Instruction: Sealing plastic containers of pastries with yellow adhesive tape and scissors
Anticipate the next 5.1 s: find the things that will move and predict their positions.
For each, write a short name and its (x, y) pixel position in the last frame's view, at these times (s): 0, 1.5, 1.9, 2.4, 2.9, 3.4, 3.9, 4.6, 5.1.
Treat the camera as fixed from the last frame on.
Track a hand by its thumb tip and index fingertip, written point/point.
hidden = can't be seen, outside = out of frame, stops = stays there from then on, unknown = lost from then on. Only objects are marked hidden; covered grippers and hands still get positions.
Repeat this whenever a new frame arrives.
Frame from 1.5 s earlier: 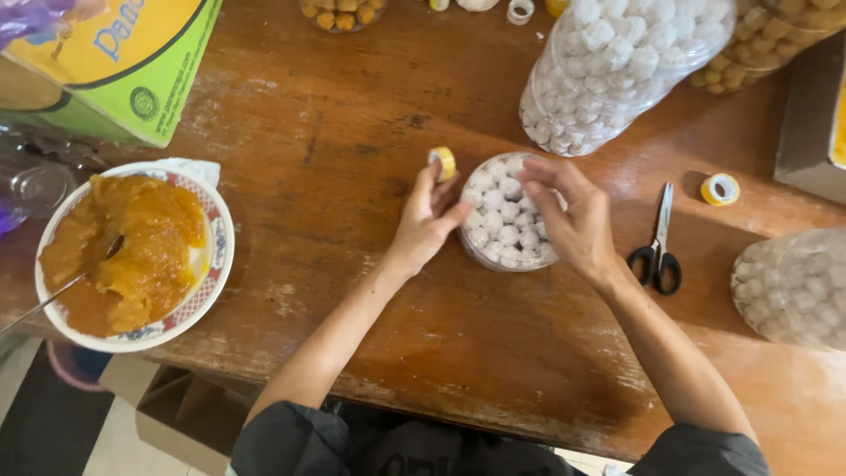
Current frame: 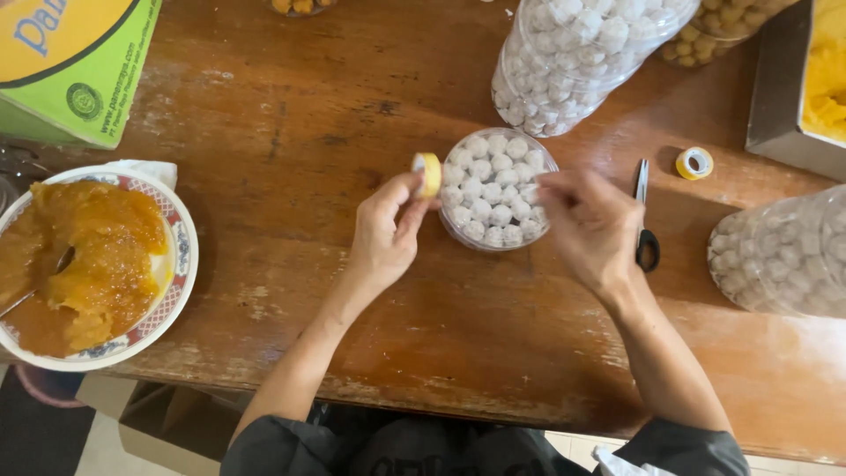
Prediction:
round clear container of white pastries: (497, 189) (497, 189) (497, 189) (497, 189) (502, 188) (517, 180) (515, 179) (511, 180) (510, 183)
roll of yellow adhesive tape: (426, 176) (437, 251) (448, 242) (447, 240) (446, 241) (480, 247) (482, 238) (442, 146) (451, 154)
left hand: (438, 199)/(441, 178) (457, 264)/(444, 251) (470, 246)/(484, 216) (469, 243)/(483, 214) (469, 242)/(482, 217) (507, 257)/(512, 212) (496, 260)/(480, 241) (456, 167)/(438, 149) (465, 170)/(451, 158)
right hand: (537, 192)/(533, 182) (523, 274)/(521, 280) (529, 255)/(530, 262) (528, 251)/(528, 257) (515, 252)/(556, 217) (577, 196)/(565, 171) (496, 154)/(511, 117) (491, 154)/(505, 119) (491, 167)/(501, 128)

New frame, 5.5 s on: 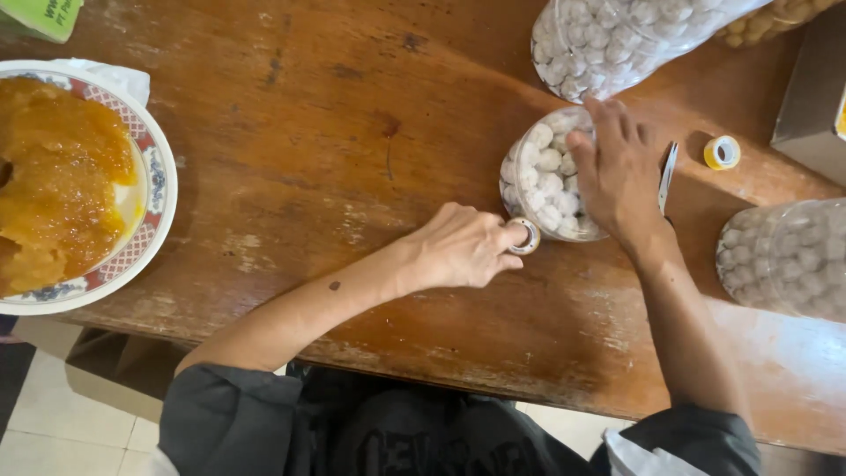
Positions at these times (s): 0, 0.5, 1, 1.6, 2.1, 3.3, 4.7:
round clear container of white pastries: (564, 175) (561, 174) (561, 174) (588, 215) (582, 216) (594, 226) (593, 210)
roll of yellow adhesive tape: (522, 237) (477, 113) (506, 107) (523, 248) (487, 163) (522, 231) (555, 144)
left hand: (520, 267)/(517, 244) (484, 142)/(468, 125) (516, 133)/(500, 111) (529, 260)/(518, 252) (489, 177)/(481, 164) (527, 253)/(508, 247) (554, 167)/(548, 158)
right hand: (570, 136)/(585, 99) (567, 135)/(585, 101) (572, 135)/(585, 104) (592, 131)/(602, 109) (583, 159)/(592, 145) (560, 164)/(563, 151) (591, 158)/(601, 142)

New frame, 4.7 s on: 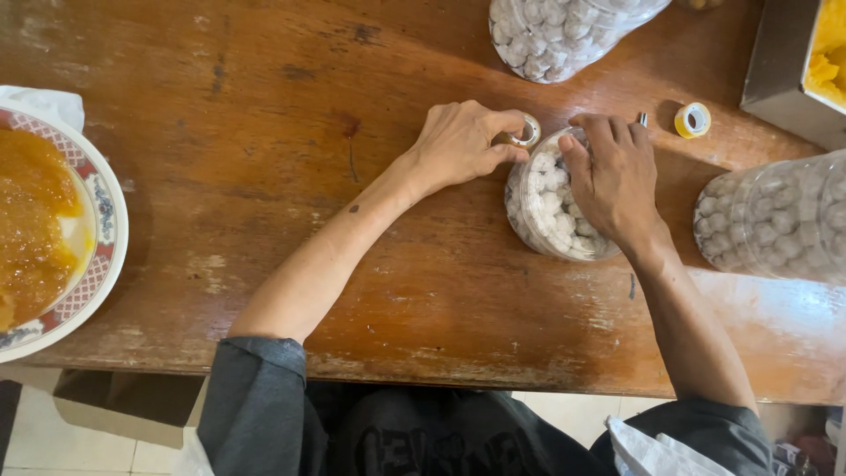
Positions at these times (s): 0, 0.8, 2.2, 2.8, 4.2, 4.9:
roll of yellow adhesive tape: (524, 130) (517, 128) (505, 208) (480, 151) (520, 240) (486, 127)
left hand: (524, 154)/(517, 145) (523, 155)/(512, 143) (512, 233)/(498, 219) (471, 161)/(468, 161) (515, 263)/(512, 256) (471, 148)/(475, 133)
right hand: (561, 141)/(571, 123) (563, 140)/(570, 122) (534, 159)/(537, 141) (566, 127)/(568, 111) (570, 99)/(576, 93) (561, 126)/(567, 115)

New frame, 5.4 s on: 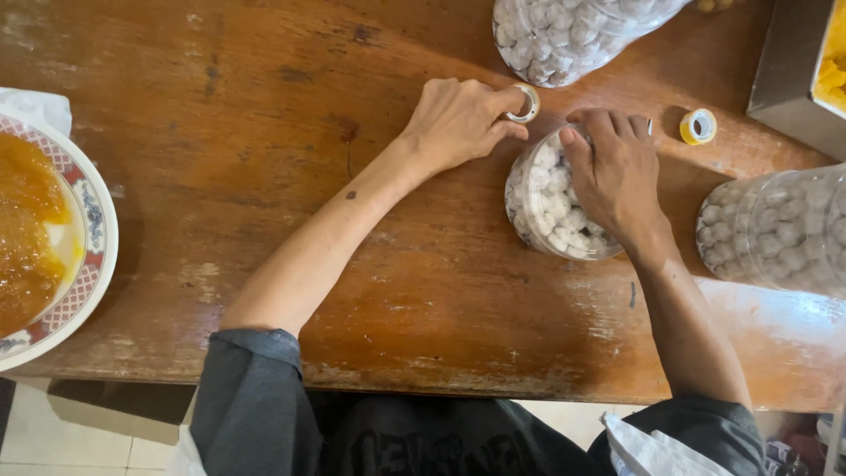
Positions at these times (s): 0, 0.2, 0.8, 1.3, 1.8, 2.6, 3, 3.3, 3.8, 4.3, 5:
round clear container of white pastries: (568, 192) (569, 191) (560, 201) (556, 211) (560, 213) (555, 210) stops
roll of yellow adhesive tape: (521, 103) (528, 104) (534, 123) (525, 130) (535, 129) (534, 110) (519, 109) (517, 110) (519, 110) (516, 111) (517, 85)
black-handled scissors: (649, 128) (649, 128) (649, 128) (649, 128) (649, 128) (649, 128) (664, 189) (653, 181) (645, 197) (611, 179) (631, 187)
left hand: (529, 129)/(511, 108) (535, 131)/(519, 109) (526, 153)/(535, 133) (547, 180)/(528, 137) (554, 180)/(538, 137) (549, 183)/(539, 108) (508, 142)/(525, 105) (498, 143)/(521, 106) (501, 150)/(523, 110) (500, 151)/(519, 107) (502, 151)/(516, 76)
right hand: (568, 133)/(573, 123) (570, 133)/(574, 123) (551, 146)/(566, 120) (632, 206)/(638, 190) (533, 141)/(539, 132) (619, 151)/(629, 138) (634, 224)/(640, 185) (641, 223)/(641, 182) (634, 236)/(621, 195) (605, 203)/(580, 167) (627, 206)/(602, 167)

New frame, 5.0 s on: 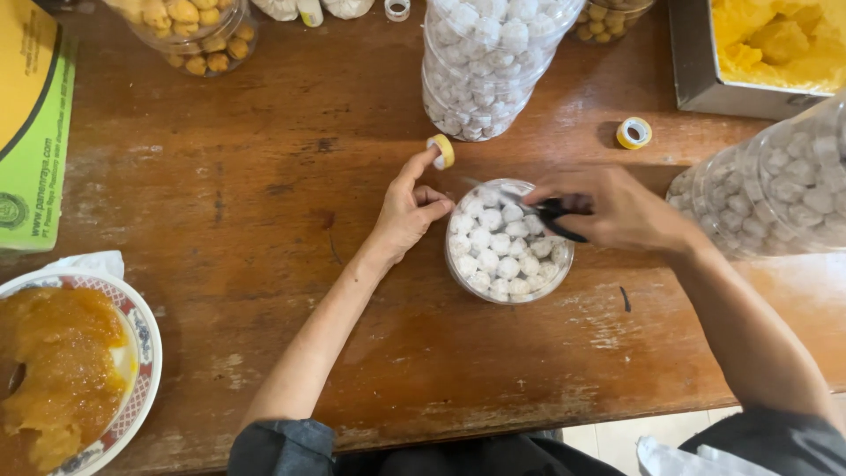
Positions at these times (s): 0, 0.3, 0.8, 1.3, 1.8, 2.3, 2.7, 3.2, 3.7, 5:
roll of yellow adhesive tape: (440, 151) (436, 151) (429, 149) (432, 149) (434, 144) (432, 147) (434, 154) (433, 157) (442, 166) (527, 247)
black-handled scissors: (535, 208) (573, 178) (569, 186) (569, 186) (569, 186) (569, 186) (569, 186) (569, 186) (569, 186) (585, 177)
left hand: (446, 204)/(438, 145) (448, 202)/(432, 145) (446, 205)/(433, 149) (449, 214)/(435, 149) (449, 217)/(436, 150) (450, 215)/(436, 153) (446, 215)/(435, 158) (446, 215)/(434, 160) (453, 212)/(442, 167) (534, 339)/(528, 249)
right hand: (554, 222)/(520, 196) (580, 203)/(573, 174) (468, 198)/(464, 195) (449, 203)/(454, 199) (447, 203)/(447, 195) (448, 200)/(432, 185) (441, 200)/(435, 203) (445, 206)/(451, 204) (507, 211)/(511, 164) (569, 210)/(565, 190)

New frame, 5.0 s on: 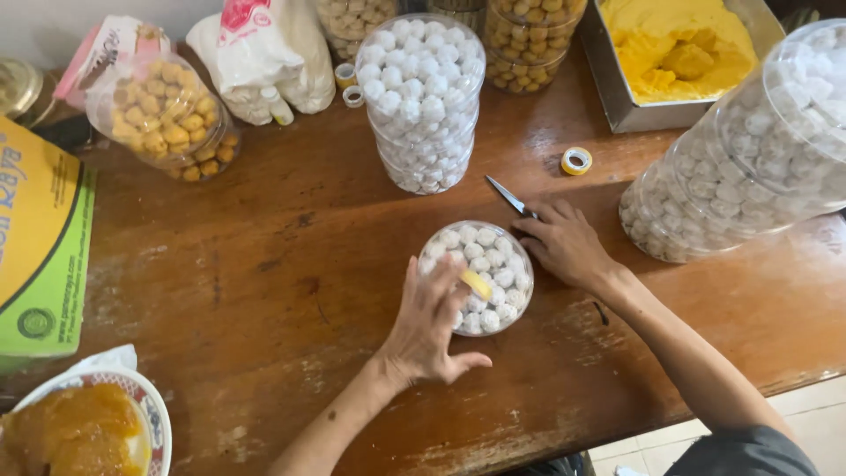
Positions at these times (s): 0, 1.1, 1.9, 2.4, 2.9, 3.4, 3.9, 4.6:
round clear container of white pastries: (475, 278) (531, 173) (555, 137) stops
round clear container of white pastries: (420, 75) (420, 75) (420, 75) (416, 80) (408, 118) (411, 250) (418, 246) (418, 246)
roll of yellow adhesive tape: (475, 283) (541, 163) (500, 140) (339, 55) (315, 95) (342, 232) (356, 239) (303, 246)
roll of yellow adhesive tape: (575, 161) (604, 189) (528, 231) stops
black-handled scissors: (526, 212) (581, 271) stops
left hand: (498, 367)/(474, 284) (553, 227)/(540, 164) (535, 201)/(502, 130) (362, 64)/(349, 45) (374, 136)/(331, 95) (390, 267)/(347, 225) (406, 275)/(360, 236) (311, 268)/(309, 245)
right hand: (523, 242)/(517, 226) (584, 225)/(585, 210) (523, 181)/(527, 135) (453, 39)/(464, 20) (453, 92)/(460, 50) (445, 231)/(444, 198) (443, 221)/(435, 189) (390, 399)/(367, 405)

